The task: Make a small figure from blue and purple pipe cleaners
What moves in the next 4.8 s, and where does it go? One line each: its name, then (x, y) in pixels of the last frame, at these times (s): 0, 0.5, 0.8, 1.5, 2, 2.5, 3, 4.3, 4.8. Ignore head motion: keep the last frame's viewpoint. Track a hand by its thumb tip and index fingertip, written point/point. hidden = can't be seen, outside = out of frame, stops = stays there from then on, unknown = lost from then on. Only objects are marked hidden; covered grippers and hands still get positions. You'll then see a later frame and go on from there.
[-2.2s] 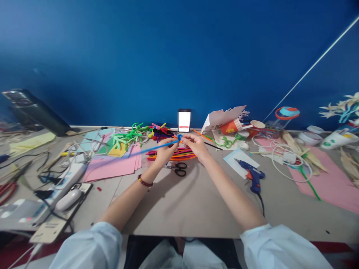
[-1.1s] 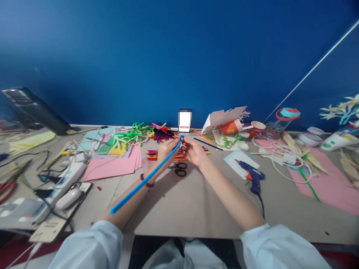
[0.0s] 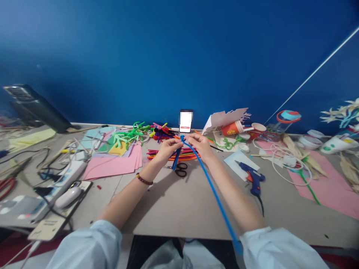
right hand: (187, 137)/(186, 138) (185, 140)/(186, 142) (215, 155)/(213, 153) (252, 199)/(256, 188) (242, 178)/(242, 173) (186, 137)/(185, 138) (183, 137)/(182, 137) (187, 134)/(187, 137) (183, 140)/(182, 139)

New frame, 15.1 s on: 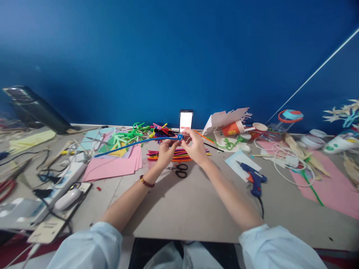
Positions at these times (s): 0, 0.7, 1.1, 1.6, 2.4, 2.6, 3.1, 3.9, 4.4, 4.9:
blue pipe cleaner figure: (179, 137) (178, 137) (178, 138) (178, 139) (181, 139) (182, 141) (182, 142) (184, 145) stops
left hand: (179, 141)/(180, 141) (177, 140)/(177, 142) (176, 140)/(177, 139) (179, 142)/(180, 142) (180, 143)/(180, 146) (181, 144)/(179, 147) (180, 144)/(178, 148) (182, 148)/(179, 151) (181, 147)/(179, 149) (183, 147)/(182, 149)
right hand: (184, 141)/(180, 134) (182, 141)/(180, 133) (184, 138)/(181, 135) (182, 139)/(180, 138) (185, 135)/(183, 139) (184, 138)/(184, 139) (184, 139)/(183, 139) (186, 143)/(185, 145) (186, 141)/(184, 142) (186, 140)/(183, 140)

